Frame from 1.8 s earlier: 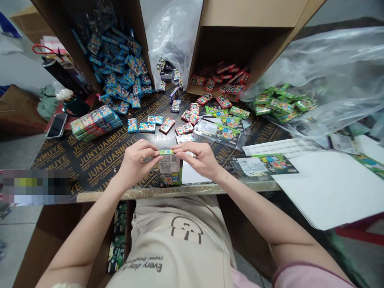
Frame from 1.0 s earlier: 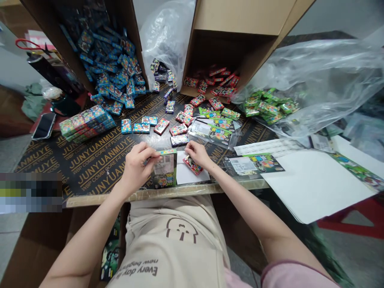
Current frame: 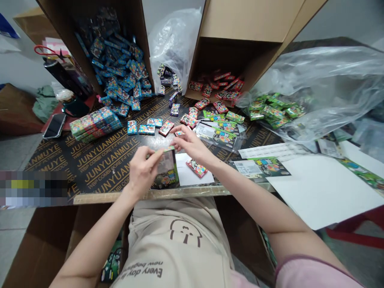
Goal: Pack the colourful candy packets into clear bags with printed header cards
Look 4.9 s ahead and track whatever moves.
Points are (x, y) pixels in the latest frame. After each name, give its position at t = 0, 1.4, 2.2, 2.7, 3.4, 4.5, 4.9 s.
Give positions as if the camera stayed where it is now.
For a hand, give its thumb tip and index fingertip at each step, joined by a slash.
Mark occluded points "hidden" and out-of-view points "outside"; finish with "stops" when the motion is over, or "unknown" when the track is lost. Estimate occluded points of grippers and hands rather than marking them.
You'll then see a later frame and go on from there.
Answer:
filled clear bag with green printed card: (166, 168) (160, 168) (160, 169) (154, 170) (86, 106) (92, 115) (90, 117)
left hand: (158, 156)/(162, 150) (159, 156)/(158, 155) (154, 159)/(156, 159) (161, 156)/(155, 160) (90, 116)/(82, 102) (127, 121)/(119, 97) (157, 132)/(148, 121)
right hand: (174, 139)/(171, 135) (167, 149)/(168, 143) (153, 153)/(161, 156) (153, 151)/(164, 151) (202, 153)/(203, 145) (210, 171)/(207, 169) (213, 154)/(214, 147)

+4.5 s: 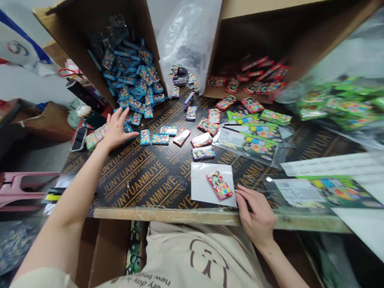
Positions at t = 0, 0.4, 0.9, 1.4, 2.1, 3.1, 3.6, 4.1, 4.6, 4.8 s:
clear bag with green printed card: (247, 144) (247, 144) (252, 144) (172, 217) (176, 219) (166, 217) (168, 214) (165, 190) (166, 187) (173, 199)
left hand: (137, 134)/(128, 110) (169, 143)/(160, 131) (165, 184)/(160, 167) (161, 188)/(191, 195) (182, 231)/(189, 200) (169, 223)/(178, 196) (166, 204)/(174, 196) (158, 185)/(162, 186) (164, 186)/(163, 175) (173, 197)/(172, 185)
right hand: (237, 196)/(233, 193) (240, 174)/(241, 163) (264, 156)/(254, 152) (196, 222)/(181, 213) (181, 213)/(182, 199) (172, 210)/(179, 206) (176, 197)/(175, 183) (170, 215)/(166, 194) (172, 185)/(171, 172) (182, 168)/(172, 173)

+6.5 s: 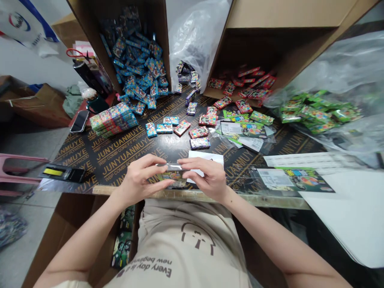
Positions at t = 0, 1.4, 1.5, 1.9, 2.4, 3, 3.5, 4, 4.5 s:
clear bag with green printed card: (174, 170) (129, 168) (129, 168) (138, 167) (149, 168) (155, 168) (148, 168) (143, 171) (147, 168)
blue candy packet: (151, 130) (159, 164) (164, 167) (174, 164) (173, 168) hidden hidden hidden hidden
dark purple candy packet: (200, 143) (200, 143) (200, 143) (200, 143) (200, 143) (200, 143) (197, 142) (174, 170) (180, 162)
left hand: (171, 177)/(169, 172) (164, 164)/(162, 165) (166, 164)/(166, 166) (142, 179)/(153, 159) (152, 178)/(159, 151) (161, 178)/(166, 152) (162, 173)/(159, 153) (172, 158)/(169, 163) (166, 170)/(159, 150)
right hand: (182, 173)/(180, 171) (162, 181)/(159, 147) (166, 177)/(160, 151) (175, 173)/(174, 151) (175, 179)/(171, 154) (173, 185)/(164, 171) (192, 145)/(203, 126) (179, 154)/(173, 168) (178, 171)/(175, 149)

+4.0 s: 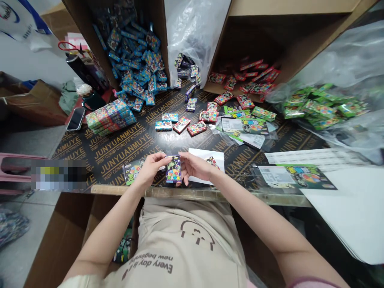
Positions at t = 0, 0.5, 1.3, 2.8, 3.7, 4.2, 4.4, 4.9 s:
clear bag with green printed card: (141, 171) (146, 167) (154, 165) (154, 167) (154, 167) (158, 164) (167, 154) (173, 168)
dark purple candy packet: (173, 170) (179, 161) hidden hidden hidden hidden hidden hidden
green candy packet: (264, 114) (264, 114) (264, 114) (267, 112) (184, 158) (182, 159) hidden hidden
left hand: (171, 157)/(168, 162) (165, 169)/(158, 149) (165, 174)/(159, 145) (169, 172)/(165, 152) (172, 162)/(163, 145) (163, 175)/(160, 145) (162, 151)/(159, 141) (157, 147)/(163, 149)
right hand: (179, 153)/(172, 167) (178, 171)/(174, 148) (183, 143)/(183, 131) (256, 116)/(266, 103) (183, 168)/(181, 144) (180, 172)/(177, 142) (185, 139)/(196, 119) (186, 137)/(187, 127)

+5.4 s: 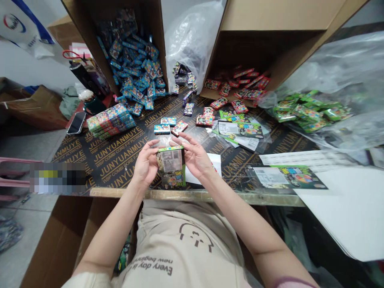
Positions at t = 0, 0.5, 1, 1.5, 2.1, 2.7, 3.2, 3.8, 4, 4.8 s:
clear bag with green printed card: (172, 167) (174, 168) (179, 169) (180, 169) (171, 166) (172, 159) stops
red candy packet: (213, 170) (213, 170) (213, 170) (213, 170) (211, 171) (243, 163) stops
white sticker sheet: (204, 170) (204, 170) (204, 170) (204, 170) (204, 170) (213, 170) (214, 160) (205, 172) (205, 174) (198, 192)
left hand: (159, 150)/(158, 142) (167, 152)/(166, 150) (171, 156)/(169, 158) (169, 158)/(176, 156) (174, 146)/(172, 142) (202, 157)/(196, 147) (198, 173)/(192, 152) (190, 167)/(188, 167) (188, 166)/(186, 168) (199, 180)/(193, 184)
right hand: (181, 144)/(178, 136) (178, 151)/(177, 148) (182, 152)/(178, 156) (210, 156)/(210, 153) (200, 168)/(208, 154) (233, 163)/(232, 158) (242, 163)/(232, 148) (215, 173)/(213, 170) (216, 173)/(218, 175) (209, 177)/(207, 178)

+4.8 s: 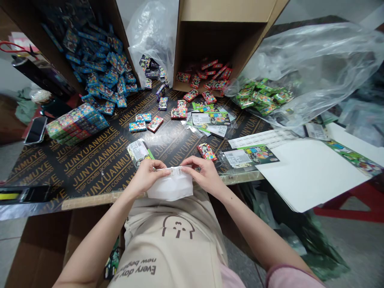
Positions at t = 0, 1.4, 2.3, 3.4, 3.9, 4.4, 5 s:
clear bag with green printed card: (142, 155) (142, 155) (146, 162) (148, 164) (129, 145) (148, 156) (138, 167)
red candy packet: (207, 152) (209, 140) hidden (187, 154) stops
white sticker sheet: (171, 183) (186, 157) (165, 161) stops
left hand: (172, 172)/(167, 176) (182, 150)/(180, 150) (133, 143)/(132, 141) (147, 145)/(144, 151) (116, 140)/(112, 137) (140, 160)/(123, 141) (139, 152)/(139, 151)
right hand: (182, 167)/(181, 168) (204, 148)/(220, 125) (170, 135)/(182, 108) (140, 142)/(142, 114) (168, 127)/(178, 112) (156, 145)/(166, 114) (147, 146)/(149, 125)

